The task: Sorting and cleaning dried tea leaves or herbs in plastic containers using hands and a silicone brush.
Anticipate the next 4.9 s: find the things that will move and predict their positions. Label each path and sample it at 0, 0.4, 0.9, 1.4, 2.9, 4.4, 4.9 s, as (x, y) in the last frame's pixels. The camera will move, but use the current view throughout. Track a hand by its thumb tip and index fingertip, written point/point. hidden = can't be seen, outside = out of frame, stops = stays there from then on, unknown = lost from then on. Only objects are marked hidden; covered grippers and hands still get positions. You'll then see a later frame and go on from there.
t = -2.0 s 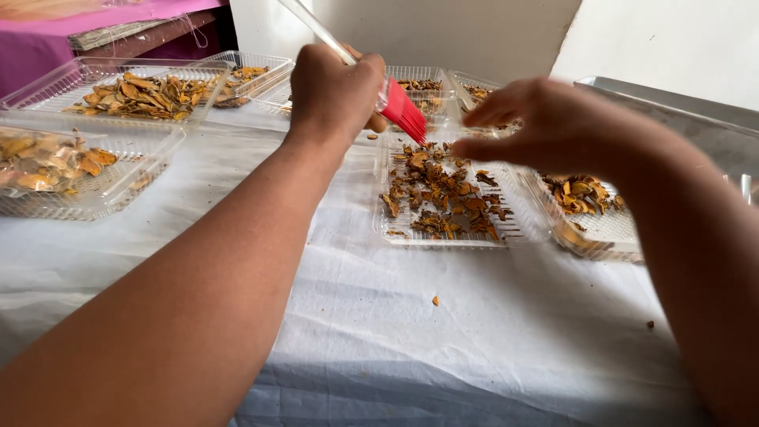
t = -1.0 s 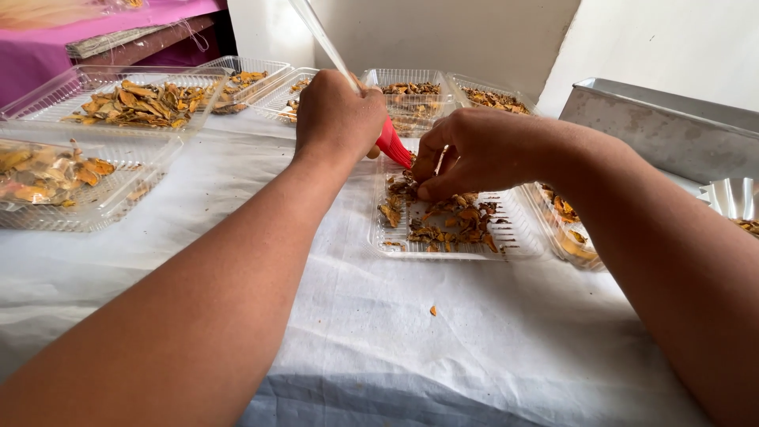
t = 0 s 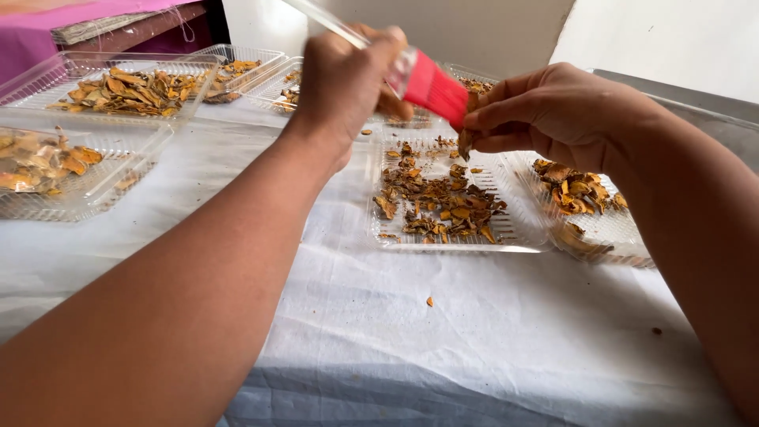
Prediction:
red silicone brush with clear handle: (401, 69) (401, 96) (408, 103) (400, 104) (387, 78) (395, 96) (429, 109)
pinch of large dried herb slices: (466, 130) (465, 120) (470, 111) hidden hidden hidden hidden
left hand: (398, 45)/(397, 71) (399, 71)/(400, 89) (410, 86)/(403, 100) (397, 80)/(394, 94) (381, 56)/(376, 74) (404, 71)/(400, 107) (456, 114)/(454, 120)
right hand: (473, 124)/(472, 121) (470, 122)/(471, 115) (479, 113)/(480, 107) (512, 141)/(529, 147) (467, 83)/(468, 84) (485, 150)/(461, 138) (501, 137)/(473, 132)

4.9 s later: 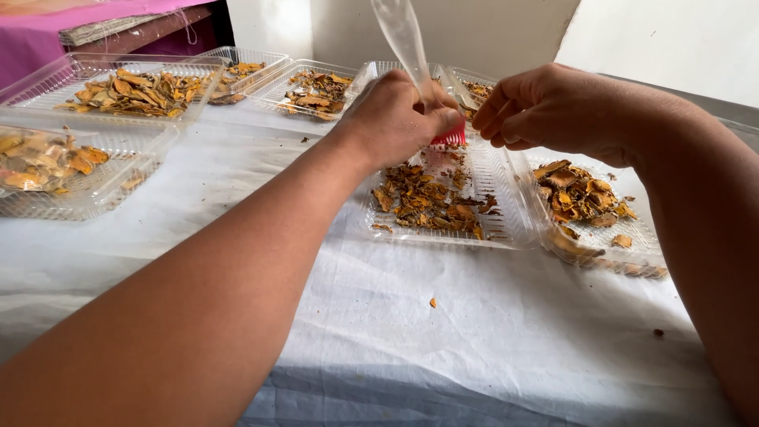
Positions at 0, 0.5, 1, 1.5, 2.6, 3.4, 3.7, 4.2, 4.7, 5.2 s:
red silicone brush with clear handle: (434, 110) (434, 114) (390, 98) (390, 107) (390, 110) (393, 110) (393, 112) (393, 109) (391, 105) (371, 65)
clump of dried herb pieces: hidden hidden hidden hidden hidden hidden hidden (435, 180) (433, 168) (467, 112)
left hand: (460, 116)/(459, 121) (454, 110)/(460, 116) (388, 78)/(386, 106) (388, 96)/(378, 120) (396, 95)/(401, 114) (398, 94)/(402, 113) (393, 96)/(402, 114) (396, 90)/(400, 110) (393, 88)/(390, 113) (374, 51)/(384, 64)
right hand: (506, 138)/(477, 133) (496, 139)/(484, 138) (401, 195)/(392, 161) (413, 189)/(408, 186) (450, 181)/(459, 166) (436, 167)/(447, 144) (416, 195)/(432, 190) (444, 185)/(429, 186) (454, 168)/(442, 170) (469, 113)/(469, 111)

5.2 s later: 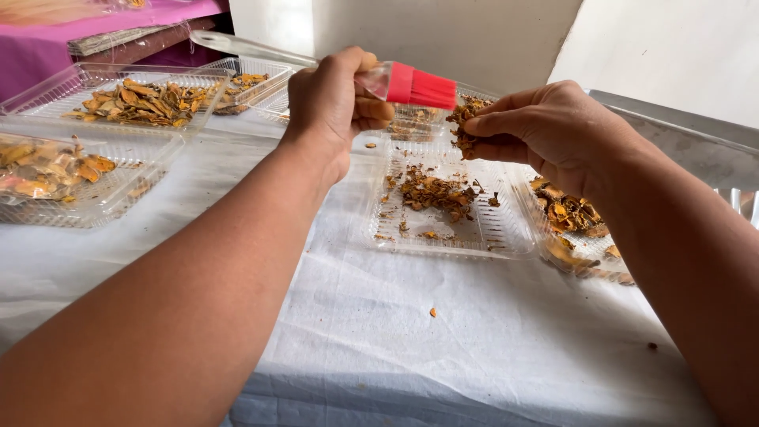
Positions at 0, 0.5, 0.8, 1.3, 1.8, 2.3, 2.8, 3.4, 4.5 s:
red silicone brush with clear handle: (375, 79) (400, 116) (402, 122) (396, 118) (384, 110) (382, 124) (381, 121) (384, 121) (388, 111)
clump of dried herb pieces: (466, 125) (462, 129) (469, 115) (577, 175) hidden hidden hidden hidden hidden
left hand: (377, 66)/(386, 78) (400, 98)/(398, 113) (403, 108)/(397, 118) (395, 100)/(393, 113) (379, 96)/(375, 108) (373, 104)/(375, 116) (371, 101)/(371, 112) (375, 100)/(374, 114) (376, 93)/(374, 114)
right hand: (468, 126)/(468, 124) (467, 125)/(464, 124) (480, 113)/(476, 112) (546, 152)/(554, 156) (462, 154)/(470, 139) (421, 190)/(419, 190) (435, 190)/(428, 193) (441, 193)/(436, 180) (456, 155)/(442, 150)

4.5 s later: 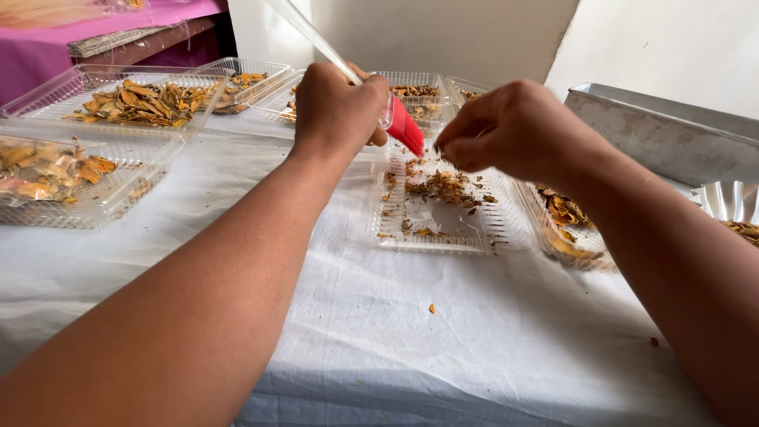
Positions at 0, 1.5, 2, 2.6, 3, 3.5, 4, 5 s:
red silicone brush with clear handle: (385, 109) (386, 118) (377, 115) (388, 121) (376, 117) (378, 115) (387, 95) (404, 125)
pinch of dried herb bits: hidden hidden hidden hidden hidden (434, 203) (461, 115) hidden
left hand: (373, 91)/(372, 112) (380, 97)/(378, 109) (373, 87)/(352, 102) (387, 102)/(365, 121) (369, 91)/(350, 109) (370, 91)/(357, 108) (386, 76)/(373, 90) (419, 113)/(409, 131)
right hand: (454, 152)/(440, 147) (558, 147)/(562, 150) (457, 185)/(441, 164) (450, 166)/(437, 171) (420, 203)/(428, 202) (454, 201)/(429, 214) (462, 109)/(454, 102) (501, 153)/(505, 157)

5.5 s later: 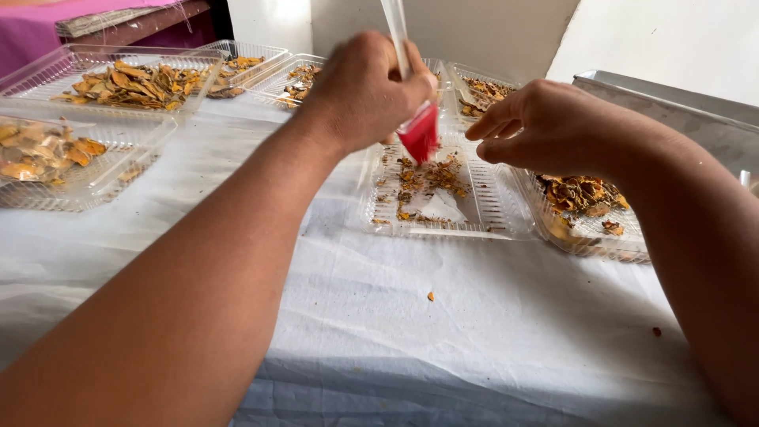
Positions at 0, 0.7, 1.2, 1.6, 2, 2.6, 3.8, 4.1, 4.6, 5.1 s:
red silicone brush with clear handle: (413, 107) (406, 122) (417, 115) (418, 117) (421, 116) (413, 115) (434, 105) (429, 102) (435, 108) (433, 120)
left hand: (418, 83)/(394, 106) (413, 89)/(377, 91) (425, 81)/(397, 97) (427, 84)/(401, 100) (431, 82)/(404, 99) (422, 76)/(397, 96) (458, 95)/(450, 113) (451, 83)/(441, 109) (455, 103)/(446, 124) (449, 89)/(413, 128)
right hand: (489, 152)/(469, 142) (498, 163)/(469, 152) (516, 168)/(475, 155) (517, 166)/(479, 154) (517, 165)/(477, 154) (504, 169)/(469, 155) (501, 132)/(467, 128) (486, 117)/(497, 80) (513, 130)/(471, 130) (506, 162)/(464, 156)

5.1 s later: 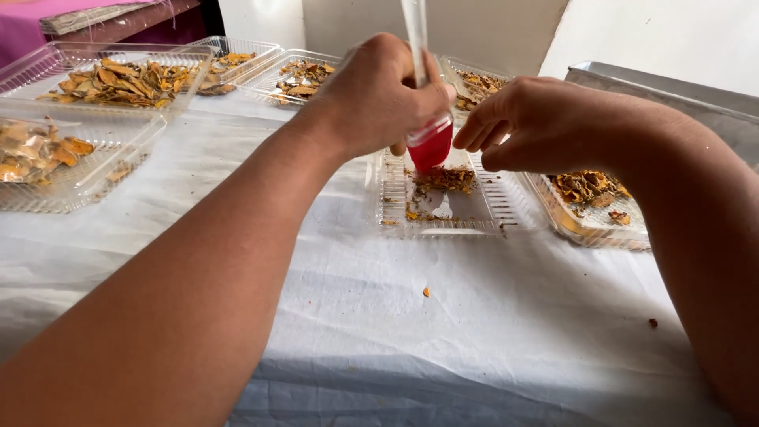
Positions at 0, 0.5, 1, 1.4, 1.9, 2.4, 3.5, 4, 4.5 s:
red silicone brush with clear handle: (427, 115) (389, 102) (388, 102) (388, 105) (394, 55) (391, 58) (383, 94) (373, 38) (388, 68)
pinch of dried herb crumbs: hidden hidden hidden (429, 205) (471, 97) (566, 76) hidden hidden hidden
pinch of dried herb crumbs: hidden hidden hidden hidden hidden hidden (413, 200) (463, 93) (520, 57)
left hand: (442, 83)/(407, 124) (389, 78)/(359, 96) (385, 77)/(355, 88) (388, 81)/(359, 94) (395, 31)/(378, 58) (390, 32)/(373, 57) (377, 73)/(363, 93) (378, 13)/(376, 43) (394, 29)/(381, 64)
right hand: (501, 157)/(458, 152) (447, 177)/(425, 178) (455, 188)/(442, 183) (451, 191)/(430, 210) (470, 94)/(469, 96) (560, 76)/(565, 74) (433, 191)/(425, 210) (468, 91)/(468, 87) (533, 54)/(534, 47)

